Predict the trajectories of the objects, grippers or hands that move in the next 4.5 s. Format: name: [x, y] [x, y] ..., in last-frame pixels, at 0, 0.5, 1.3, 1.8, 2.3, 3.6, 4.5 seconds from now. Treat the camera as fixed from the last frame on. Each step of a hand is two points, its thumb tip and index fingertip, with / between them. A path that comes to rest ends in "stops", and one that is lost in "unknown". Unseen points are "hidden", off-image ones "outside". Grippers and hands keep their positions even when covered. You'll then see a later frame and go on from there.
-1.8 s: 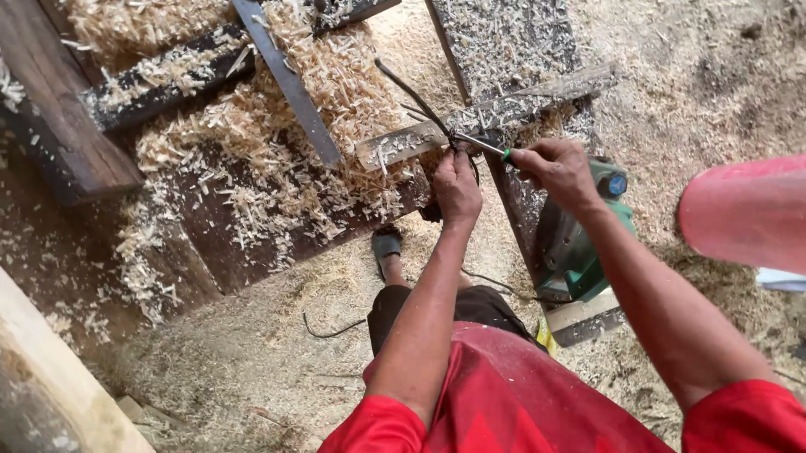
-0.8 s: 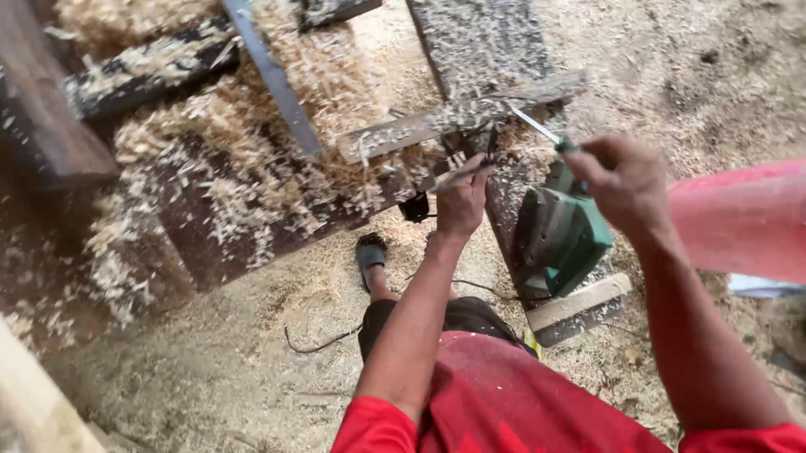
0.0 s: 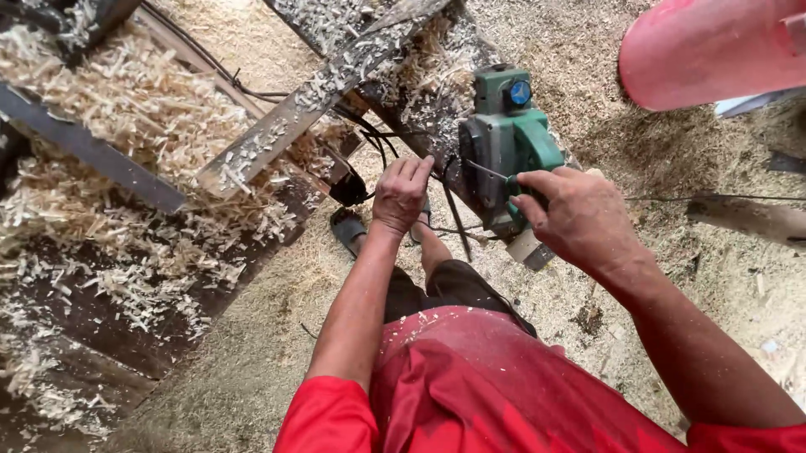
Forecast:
green and black screwdriver: [511, 182] [508, 194] [459, 164] hidden hidden [484, 192] [462, 210]
black electrical cord with tie strip: [428, 154] [421, 142] [422, 139] [421, 140] [423, 138] stops
left hand: [420, 172]/[428, 153] [423, 163]/[428, 165] [420, 158]/[425, 159] [417, 156]/[425, 161] [419, 157]/[427, 160] [439, 161]/[427, 160] [438, 155]/[425, 159]
right hand: [515, 204]/[522, 185] [515, 204]/[525, 197] [480, 153]/[483, 157] [477, 149]/[479, 152] [472, 150]/[473, 146] [496, 207]/[499, 200] [463, 228]/[471, 214]

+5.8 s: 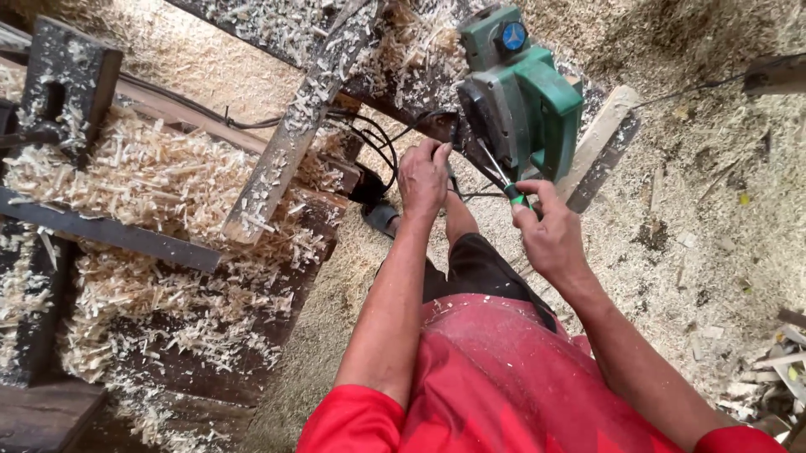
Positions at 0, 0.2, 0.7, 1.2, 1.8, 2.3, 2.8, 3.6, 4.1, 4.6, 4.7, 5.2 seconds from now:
green and black screwdriver: [509, 187] [499, 188] [501, 175] [480, 176] [520, 176] [508, 184] [511, 180] [487, 181] [497, 174] [478, 161] [477, 161] [490, 177]
black electrical cord with tie strip: [438, 128] [437, 129] [438, 130] [439, 128] [437, 126] [445, 122] [443, 121] [434, 136] [435, 131] [435, 134] [431, 128] [427, 142]
right hand: [519, 202]/[519, 186] [513, 198]/[509, 184] [514, 180]/[505, 171] [489, 186]/[487, 177] [535, 188]/[527, 172] [521, 194]/[507, 177] [525, 191]/[511, 172] [497, 174]/[487, 162] [505, 183]/[493, 167] [491, 181]/[481, 164] [490, 180]/[480, 162] [498, 185]/[487, 167]

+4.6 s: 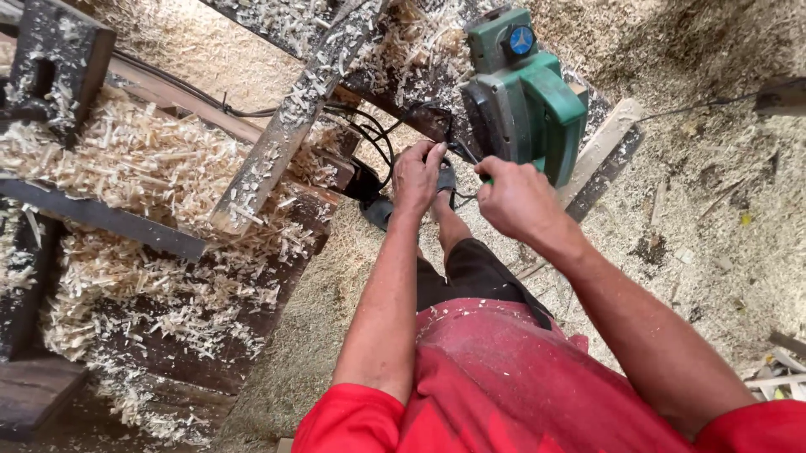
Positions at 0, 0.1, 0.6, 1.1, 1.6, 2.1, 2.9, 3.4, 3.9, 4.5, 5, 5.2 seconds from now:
green and black screwdriver: [477, 165] [477, 164] [488, 182] [476, 173] [471, 171] [464, 119] [454, 122] [439, 125] [454, 142] [472, 163] [464, 159] [453, 151]
black electrical cord with tie strip: [436, 133] [432, 127] [427, 141] [403, 133] [412, 131] [403, 130] [408, 134] [410, 134] [414, 142] [414, 124] stops
left hand: [442, 143]/[437, 149] [441, 145]/[436, 149] [436, 152]/[428, 149] [403, 140]/[419, 158] [413, 135]/[423, 146] [405, 135]/[412, 153] [412, 140]/[418, 153] [414, 142]/[422, 152] [410, 144]/[414, 153] [418, 133]/[421, 150] [418, 139]/[421, 150] [416, 144]/[421, 155]
right hand: [490, 186]/[480, 168] [488, 185]/[480, 166] [496, 191]/[486, 172] [487, 187]/[477, 165] [480, 180]/[469, 161] [485, 128]/[483, 114] [457, 131]/[456, 120] [456, 116]/[449, 119] [445, 131]/[447, 130] [477, 169]/[472, 153] [469, 166]/[463, 153] [465, 167]/[460, 156]

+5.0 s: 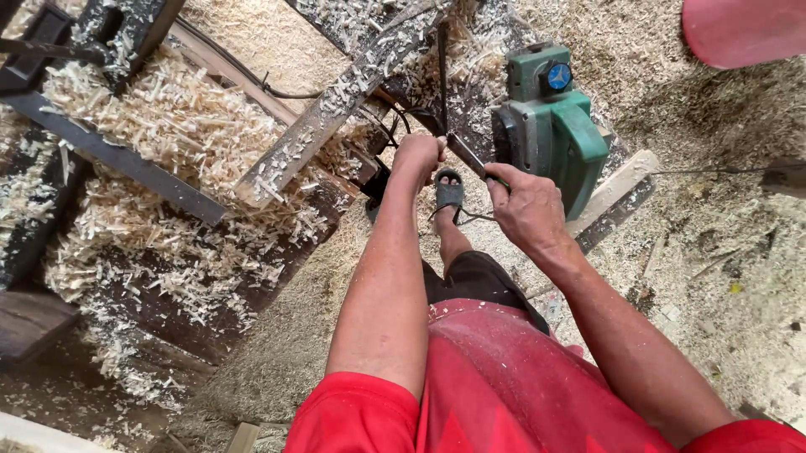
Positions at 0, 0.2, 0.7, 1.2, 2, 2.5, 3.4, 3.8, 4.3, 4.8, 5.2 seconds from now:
green and black screwdriver: [486, 172] [477, 162] [495, 193] [497, 174] [497, 173] [484, 160] [507, 190] [528, 130] [476, 70] [486, 61] [486, 61]
black electrical cord with tie strip: [441, 132] [439, 137] [445, 131] [447, 130] [444, 129] [445, 131] [453, 135] [433, 154] [435, 162] [440, 155] [441, 155]
left hand: [440, 146]/[441, 157] [437, 150]/[439, 162] [445, 143]/[433, 147] [443, 138]/[437, 154] [440, 146]/[438, 156] [439, 140]/[437, 149] [453, 142]/[451, 154] [446, 164]/[439, 160] [441, 163]/[442, 158] [438, 162]/[459, 149] [426, 163]/[444, 155]
right hand: [490, 180]/[486, 166] [486, 180]/[482, 169] [493, 197]/[495, 175] [499, 182]/[498, 163] [499, 184]/[497, 162] [492, 170]/[486, 155] [510, 202]/[506, 176] [540, 155]/[537, 112] [482, 131]/[470, 64] [471, 133]/[455, 119] [461, 159]/[464, 150]

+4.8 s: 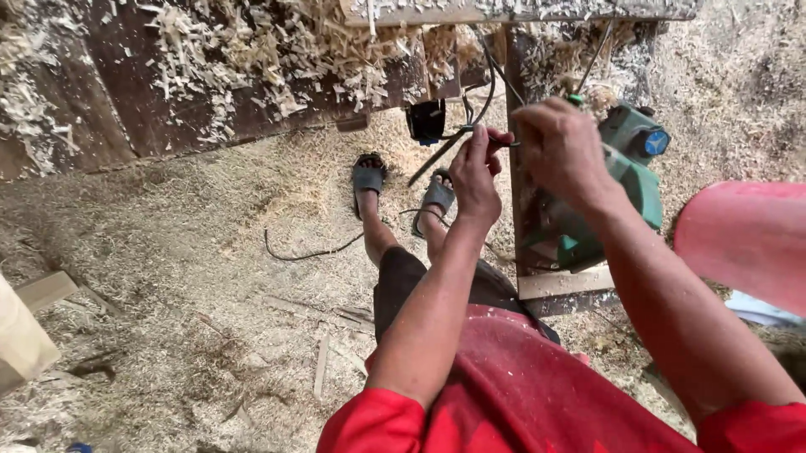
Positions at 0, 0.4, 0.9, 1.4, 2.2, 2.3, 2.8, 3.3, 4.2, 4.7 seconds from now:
black electrical cord with tie strip: [485, 130] [485, 131] [477, 132] [459, 135] [450, 136] [449, 135] [449, 134] [446, 132] [440, 121] [449, 124]
left hand: [480, 132]/[502, 140] [470, 124]/[488, 133] [465, 123]/[481, 150] [437, 154]/[439, 153] [418, 174]/[423, 173] [421, 175]/[425, 175] [422, 156]/[428, 150] [435, 147]/[436, 124] [450, 151]/[436, 117] [458, 165]/[441, 128]
right hand: [526, 134]/[524, 110] [498, 148]/[503, 146] [484, 143]/[477, 134] [456, 140]/[458, 135] [450, 138]/[452, 137] [450, 137]/[451, 138] [450, 138]/[445, 124] [443, 140]/[443, 137] [448, 134]/[439, 132] [457, 140]/[448, 120]

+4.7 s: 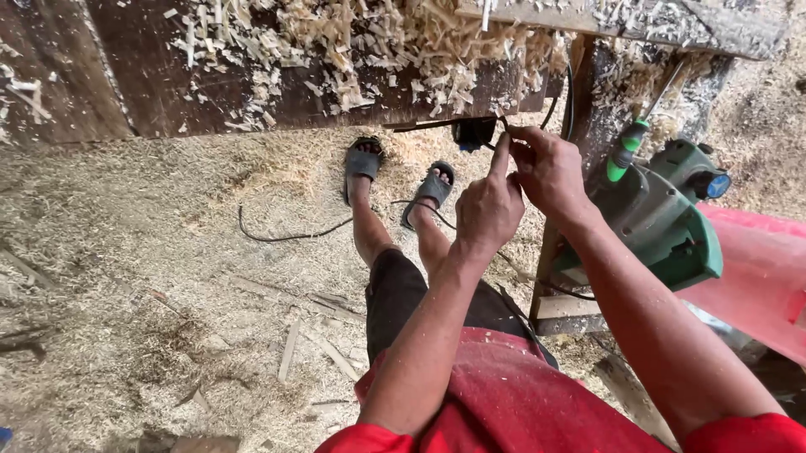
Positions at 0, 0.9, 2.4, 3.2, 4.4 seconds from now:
left hand: [508, 177]/[497, 133] [502, 155]/[503, 112] [499, 140]/[504, 103] [429, 228]/[420, 210] [412, 231]/[408, 217]
right hand: [516, 150]/[509, 126] [518, 149]/[512, 136] [516, 122]/[518, 126] [517, 138]/[517, 127] [517, 127]/[515, 126]

